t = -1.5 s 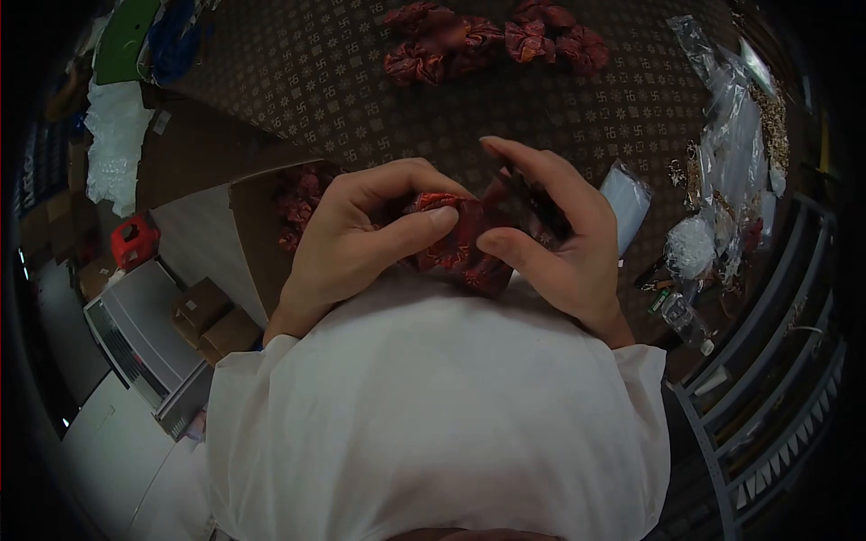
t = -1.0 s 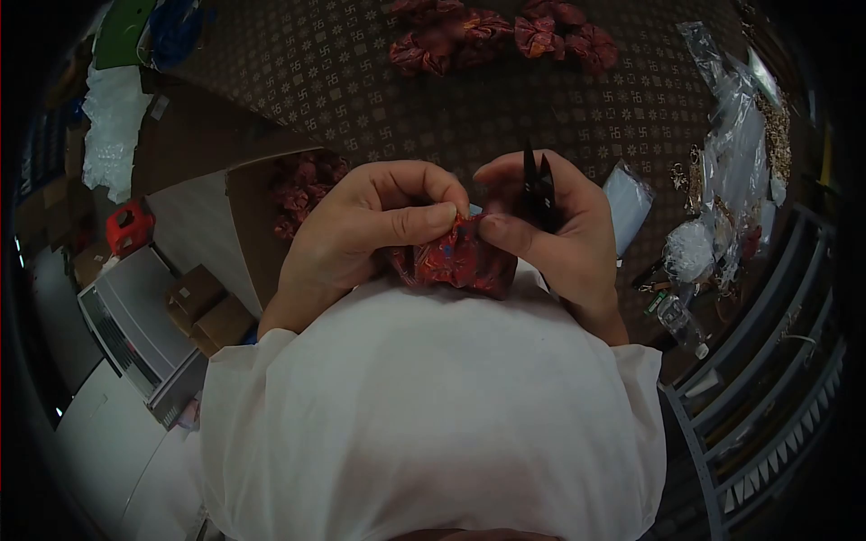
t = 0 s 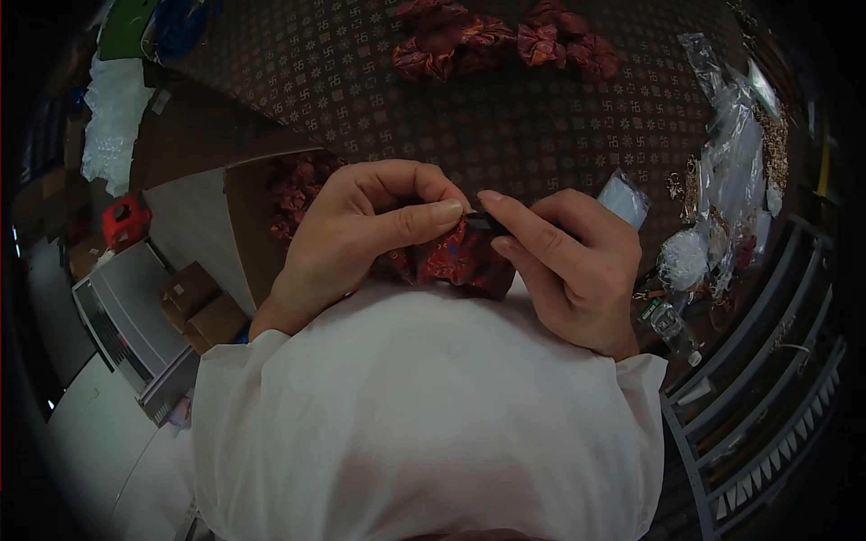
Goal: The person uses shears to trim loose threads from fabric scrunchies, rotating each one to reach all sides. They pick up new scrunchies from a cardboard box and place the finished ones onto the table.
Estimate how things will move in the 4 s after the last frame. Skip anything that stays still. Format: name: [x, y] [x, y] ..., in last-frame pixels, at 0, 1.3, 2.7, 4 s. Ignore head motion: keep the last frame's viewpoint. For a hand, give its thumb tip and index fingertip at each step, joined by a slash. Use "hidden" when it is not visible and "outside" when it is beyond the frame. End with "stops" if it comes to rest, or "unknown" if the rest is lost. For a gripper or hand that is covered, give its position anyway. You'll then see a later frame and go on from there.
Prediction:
black thread shears: [495, 225] [495, 233] [515, 225] [543, 218]
red patterned scrunchie: [457, 257] [461, 247] [468, 237] [462, 240]
left hand: [454, 207]/[462, 212] [457, 249]/[467, 225] [451, 254]/[468, 231] [447, 237]/[453, 210]
right hand: [498, 245]/[494, 200] [495, 252]/[491, 198] [510, 249]/[513, 202] [498, 256]/[495, 197]

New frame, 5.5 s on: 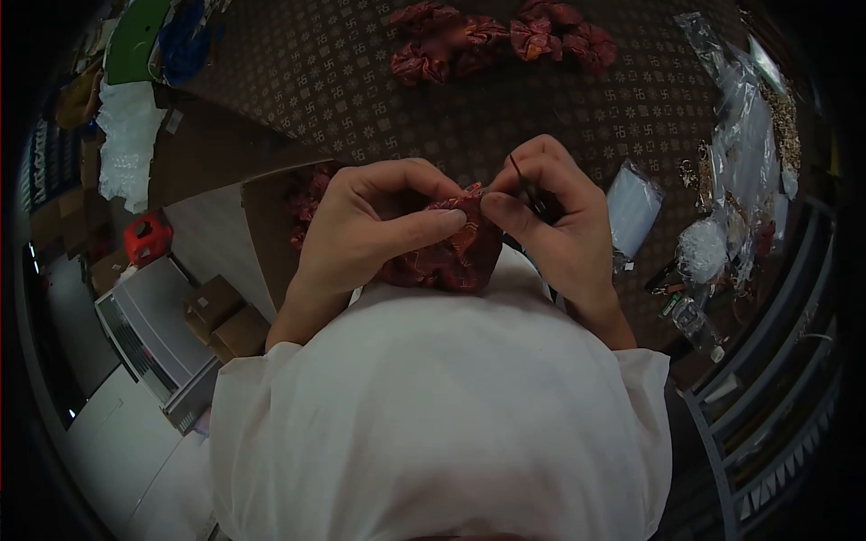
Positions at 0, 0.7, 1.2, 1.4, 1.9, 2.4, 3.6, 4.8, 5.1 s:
black thread shears: [536, 197] [498, 210] [489, 209] [487, 209] [554, 183] [544, 189] [487, 206] [501, 219] [492, 222]
red patterned scrunchie: [449, 248] [446, 238] [449, 230] [450, 230] [457, 231] [448, 229] [440, 240] [445, 204] [445, 203]
left hand: [458, 220]/[462, 197] [452, 218]/[458, 197] [453, 224]/[456, 205] [452, 224]/[455, 206] [451, 226]/[453, 209] [355, 127]/[369, 136] [447, 210]/[456, 196] [444, 230]/[457, 207] [442, 236]/[453, 209]
right hand: [482, 213]/[494, 198] [496, 227]/[490, 177] [495, 225]/[486, 185] [497, 229]/[487, 188] [521, 188]/[524, 140] [496, 215]/[496, 187] [493, 226]/[481, 176] [508, 235]/[492, 184] [505, 240]/[485, 199]

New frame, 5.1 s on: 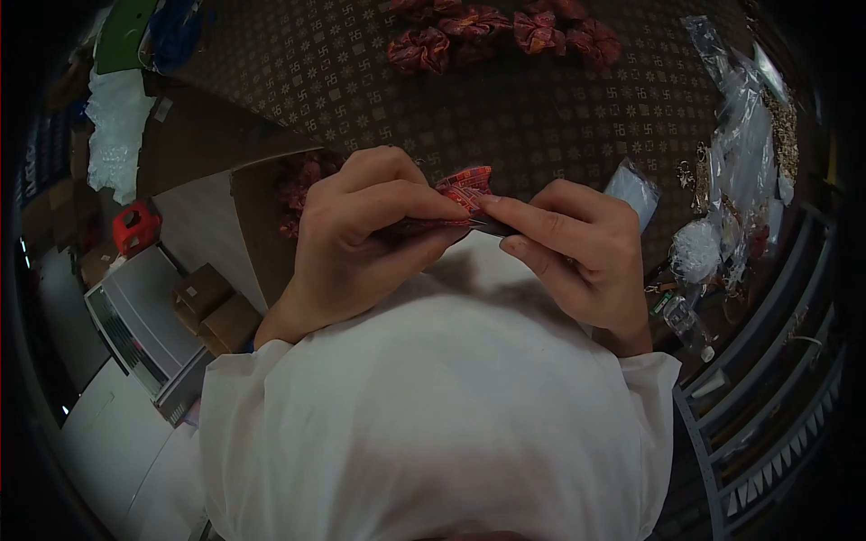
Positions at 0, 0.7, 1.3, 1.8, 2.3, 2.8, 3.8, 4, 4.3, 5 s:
black thread shears: [498, 227] [493, 229] [497, 232] [542, 210] [496, 219] [486, 218] [528, 189] [555, 197] [535, 199] [534, 202]
red patterned scrunchie: [449, 206] [447, 197] [449, 196] [461, 219] [444, 245] [444, 249] [453, 242] [453, 242] [449, 242] [447, 238]
left hand: [444, 239]/[458, 213] [445, 236]/[453, 216] [445, 236]/[449, 217] [446, 234]/[455, 210] [452, 226]/[455, 219] [453, 226]/[456, 220] [453, 227]/[459, 218] [453, 224]/[460, 219] [447, 201]/[462, 205] [451, 216]/[460, 195]
right hand: [510, 246]/[492, 204] [505, 246]/[485, 199] [503, 249]/[486, 207] [512, 228]/[502, 177] [496, 244]/[495, 177] [497, 236]/[485, 193] [510, 217]/[508, 165] [524, 200]/[529, 138] [497, 221]/[486, 198] [498, 208]/[502, 176]

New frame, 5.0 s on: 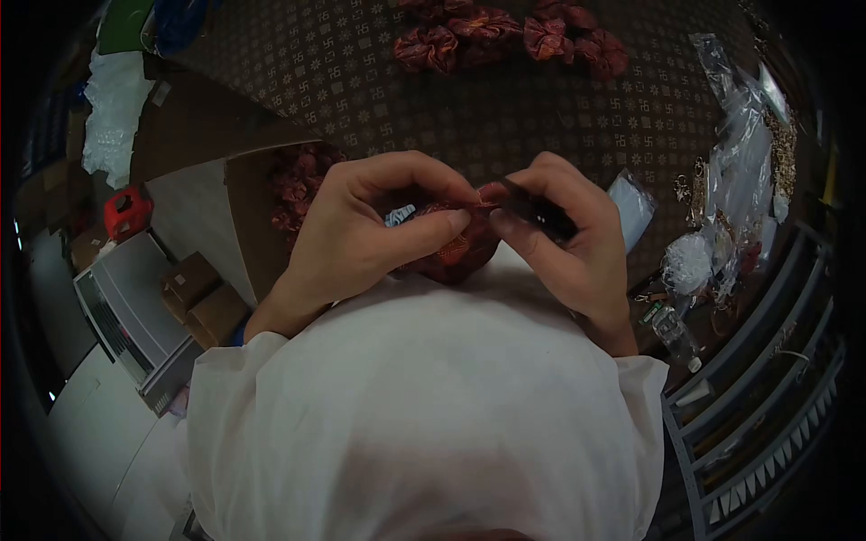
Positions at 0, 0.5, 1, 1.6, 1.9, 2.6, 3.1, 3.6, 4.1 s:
black thread shears: [541, 212] [555, 192] [573, 194] [588, 210] [521, 200] [568, 243] [522, 269] [554, 263] [511, 182]
red patterned scrunchie: [453, 243] [449, 232] [469, 227] [479, 219] [484, 168] [455, 288] [455, 294] [450, 294] [401, 267]
left hand: [458, 222]/[468, 201] [432, 152]/[441, 156] [313, 88]/[327, 94] [365, 158]/[346, 120] [480, 239]/[489, 170] [471, 256]/[471, 250] [470, 273]/[477, 258] [461, 274]/[475, 254] [404, 249]/[409, 235]
right hand: [505, 216]/[511, 184] [504, 213]/[507, 210] [537, 210]/[528, 209] [541, 219]/[532, 218] [488, 216]/[474, 204] [520, 238]/[519, 205] [517, 280]/[516, 242] [510, 272]/[505, 237] [466, 188]/[467, 206]

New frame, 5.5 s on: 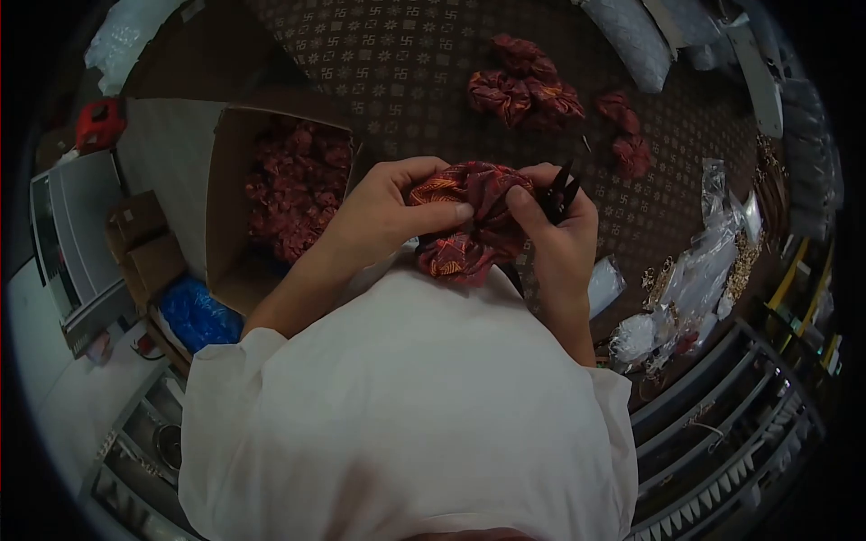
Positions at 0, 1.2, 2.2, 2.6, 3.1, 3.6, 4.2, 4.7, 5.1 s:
black thread shears: [558, 195] [595, 258] [585, 275] [577, 277] [574, 276] [581, 273] [579, 251] [593, 265] [584, 289]
red patterned scrunchie: [470, 219] [526, 260] [509, 289] [504, 277] [496, 288] [500, 274] [515, 288] [491, 275] [494, 281]
left hand: [468, 213]/[474, 189] [500, 244]/[497, 226] [502, 283]/[524, 262] [515, 283]/[537, 250] [526, 288]/[532, 276] [504, 275]/[523, 262] [519, 261]/[530, 258] [508, 280]/[522, 251] [512, 280]/[521, 256]
right hand: [517, 187]/[512, 182] [550, 271]/[558, 244] [541, 297]/[545, 272] [526, 298]/[531, 269] [517, 305]/[532, 273] [526, 293]/[541, 264] [533, 268]/[535, 217] [558, 252]/[559, 224] [543, 274]/[554, 257]

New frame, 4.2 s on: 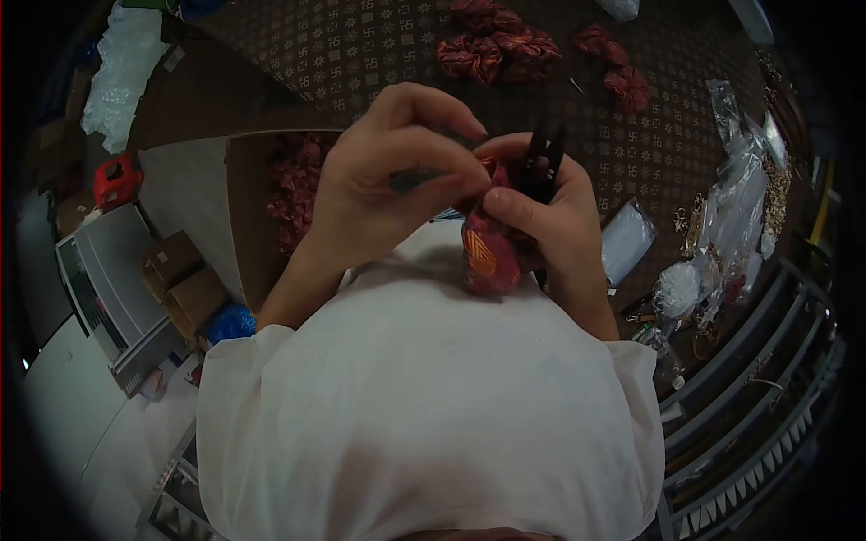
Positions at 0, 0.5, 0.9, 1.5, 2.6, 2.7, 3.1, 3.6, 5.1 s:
black thread shears: [541, 166] [568, 182] [556, 209] [564, 206] [515, 214] [505, 201] [499, 202] [497, 204] [557, 179]
red patterned scrunchie: [487, 230] [460, 223] [461, 227] [458, 225] [458, 212] [455, 216] [455, 227] [458, 229] [473, 214]
left hand: [472, 193]/[475, 183] [456, 212]/[470, 180] [459, 211]/[468, 185] [457, 202]/[469, 185] [461, 173]/[468, 167] [460, 177]/[469, 166] [457, 196]/[471, 185] [454, 203]/[468, 191] [435, 175]/[452, 178]
right hand: [484, 194]/[483, 144] [519, 175]/[517, 146] [500, 200]/[510, 179] [500, 208]/[526, 161] [502, 233]/[511, 165] [493, 227]/[499, 170] [497, 218]/[501, 169] [500, 224]/[496, 175] [518, 202]/[522, 193]

